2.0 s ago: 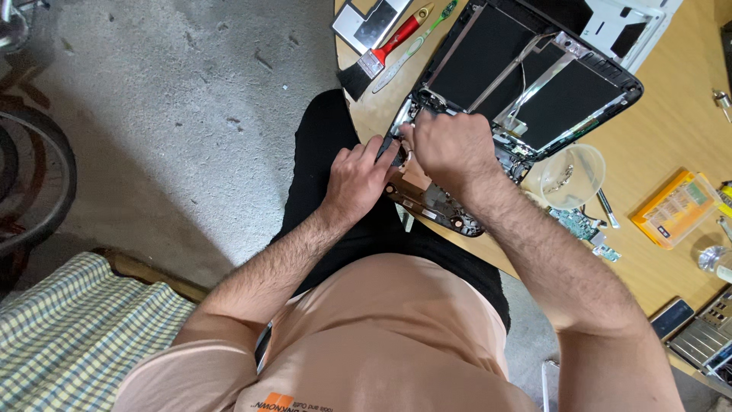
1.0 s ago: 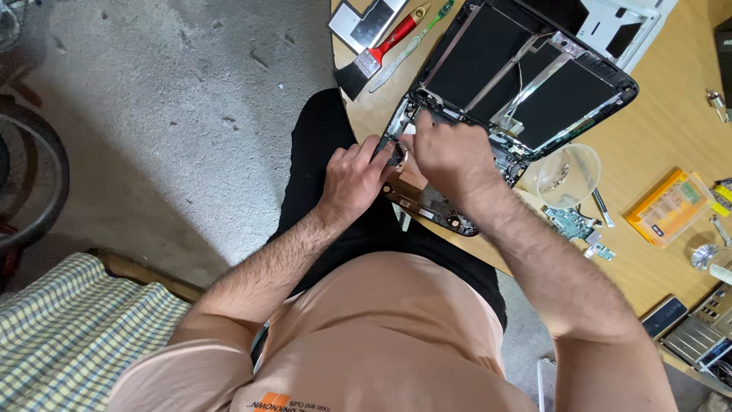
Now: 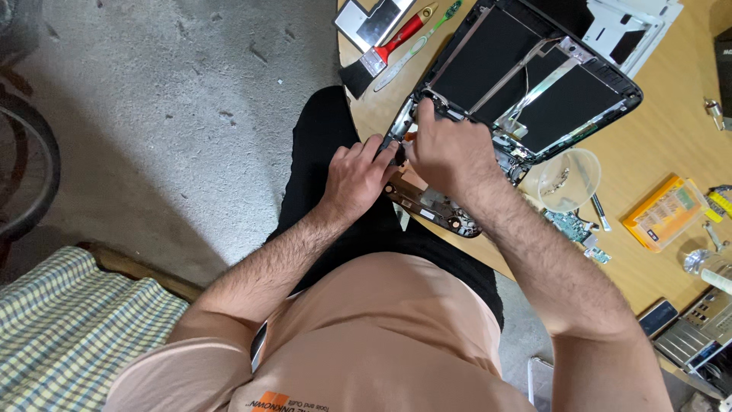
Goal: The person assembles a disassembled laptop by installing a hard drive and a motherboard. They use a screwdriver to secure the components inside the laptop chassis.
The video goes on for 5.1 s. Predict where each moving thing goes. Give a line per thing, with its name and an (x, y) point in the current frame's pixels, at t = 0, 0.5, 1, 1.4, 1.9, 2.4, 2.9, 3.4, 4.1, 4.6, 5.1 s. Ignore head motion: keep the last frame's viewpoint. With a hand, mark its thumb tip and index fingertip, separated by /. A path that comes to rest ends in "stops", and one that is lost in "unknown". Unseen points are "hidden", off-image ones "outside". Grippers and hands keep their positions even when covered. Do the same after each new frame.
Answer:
right hand: (410, 144)/(425, 128) (404, 146)/(427, 137) (400, 137)/(424, 142) (408, 145)/(425, 133) (406, 152)/(428, 132) (408, 145)/(430, 143) (409, 143)/(430, 142) (405, 145)/(424, 136) (406, 140)/(428, 138) (407, 144)/(420, 137) (413, 143)/(423, 136)

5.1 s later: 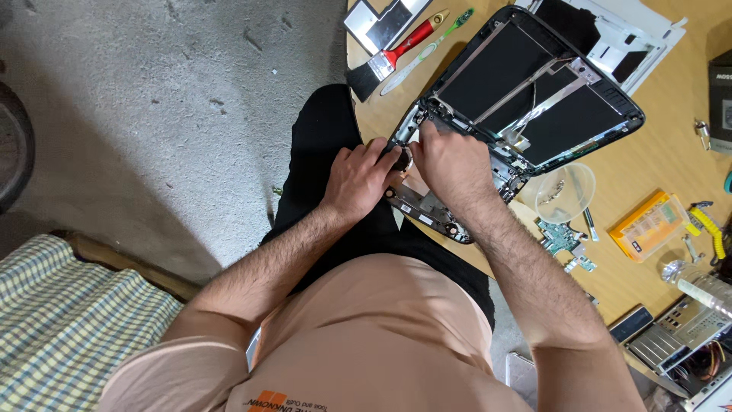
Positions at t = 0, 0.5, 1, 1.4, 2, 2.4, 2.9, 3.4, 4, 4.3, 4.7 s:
orange-handled screwdriver: hidden (456, 186) (532, 257) (610, 248) (598, 225) (594, 223) (597, 223) (611, 232) (604, 229) (600, 231) (542, 231)
left hand: (403, 172)/(399, 149) (402, 177)/(402, 151) (415, 176)/(418, 148) (411, 173)/(420, 147) (406, 170)/(418, 144) (407, 171)/(418, 143) (408, 171)/(419, 143) (409, 170)/(420, 143) (408, 173)/(418, 145) (408, 175)/(417, 147) (404, 175)/(408, 144)
right hand: (419, 149)/(429, 143) (441, 185)/(451, 178) (520, 249)/(520, 246) (612, 242)/(613, 239) (596, 216)/(602, 216) (590, 213)/(598, 214) (593, 214)/(600, 216) (622, 230)/(618, 228) (613, 226)/(610, 222) (613, 231)/(611, 228) (551, 227)/(560, 226)

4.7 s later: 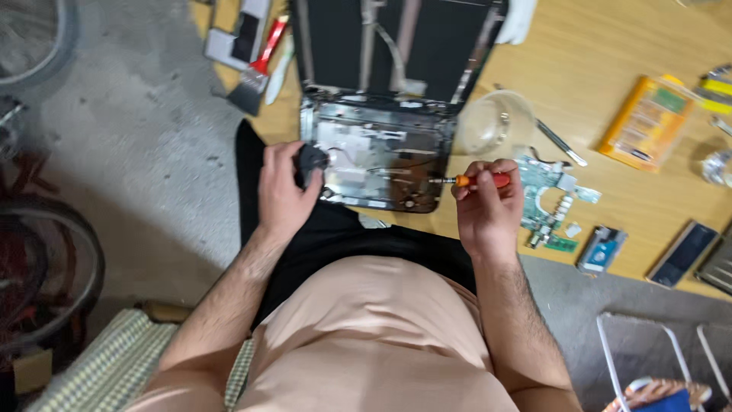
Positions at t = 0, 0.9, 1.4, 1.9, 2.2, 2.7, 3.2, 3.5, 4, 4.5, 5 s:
orange-handled screwdriver: (474, 181) (405, 176) (405, 188) (395, 198) (391, 195) (344, 176) (330, 172) (329, 170) (327, 169) (332, 170) (331, 174)
left hand: (318, 172)/(302, 142) (355, 190)/(353, 183) (357, 190)/(357, 188) (357, 191)/(357, 189) (353, 195)/(351, 184) (301, 176)/(292, 155) (301, 173)/(296, 150) stops
right hand: (481, 173)/(491, 169) (395, 176)/(419, 160) (388, 185)/(406, 177) (374, 198)/(388, 188) (373, 196)/(388, 183) (327, 178)/(329, 172) (318, 175)/(322, 167) (318, 173)/(320, 165) (317, 171)/(320, 165) (319, 172)/(323, 167) (317, 176)/(320, 172)

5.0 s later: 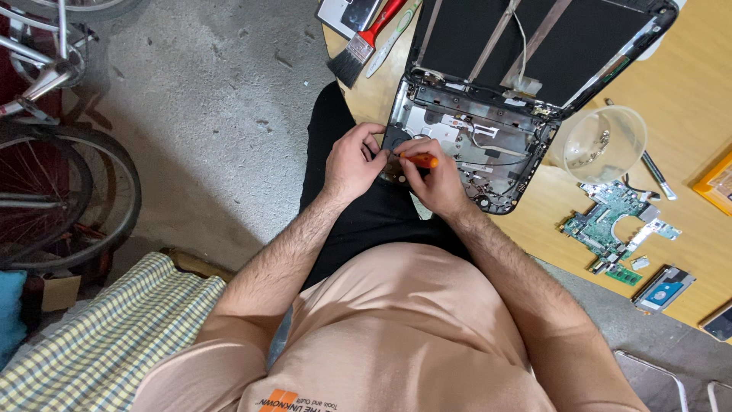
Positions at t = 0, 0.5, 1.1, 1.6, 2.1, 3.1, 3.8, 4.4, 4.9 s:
orange-handled screwdriver: (417, 159) (418, 157) (428, 153) (428, 152) (423, 151) (404, 158) hidden hidden (387, 162)
right hand: (402, 158)/(407, 155) (404, 157)/(410, 154) (413, 153)/(421, 148) (413, 152)/(422, 148) (410, 153)/(420, 145) (398, 163)/(399, 147) (387, 164)/(399, 158) (388, 167)/(405, 159) (391, 175)/(407, 161)

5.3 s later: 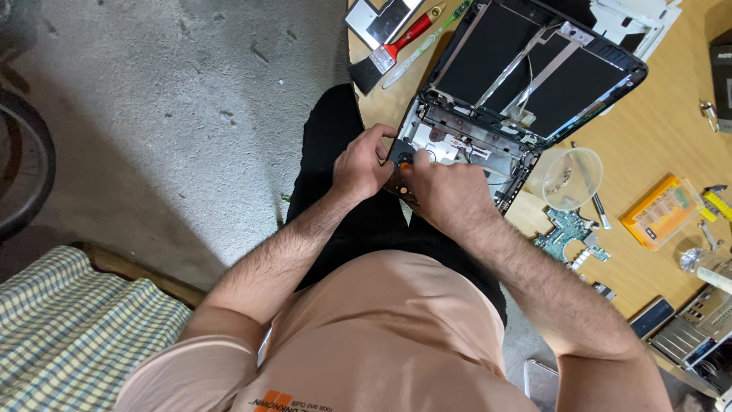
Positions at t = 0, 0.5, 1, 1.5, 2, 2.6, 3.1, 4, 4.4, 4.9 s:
orange-handled screwdriver: (406, 167) (411, 170) (413, 173) (409, 171) (410, 171) hidden hidden (408, 167) (413, 173) (418, 180)

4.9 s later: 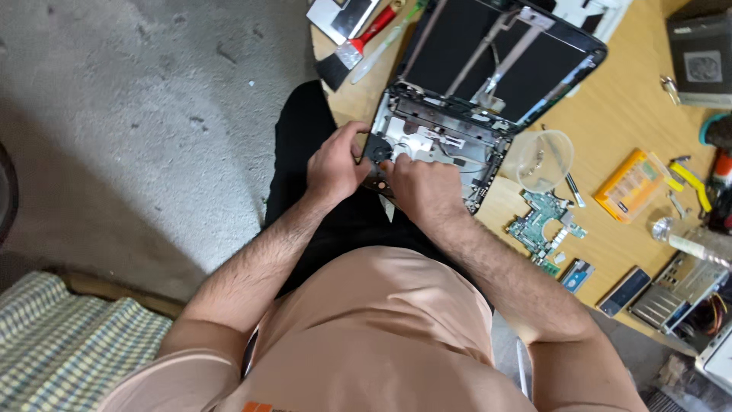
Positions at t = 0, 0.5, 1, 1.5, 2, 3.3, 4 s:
orange-handled screwdriver: (391, 174) (396, 180) (473, 223) (499, 209) (502, 202) stops
green laptop motherboard: (540, 227) (540, 227) (540, 227) (540, 227) (540, 227) (521, 230) (486, 237)
left hand: (367, 160)/(368, 128) (368, 163)/(369, 133) (363, 161)/(367, 133) (464, 216)/(470, 214) (515, 251)/(524, 241) (511, 266)/(522, 244) (478, 236)/(478, 220)
right hand: (387, 166)/(406, 174) (401, 187)/(411, 189) (475, 232)/(477, 229) (490, 222)/(505, 217) (481, 260)/(489, 253) (508, 257)/(509, 253) (505, 254)/(502, 248)

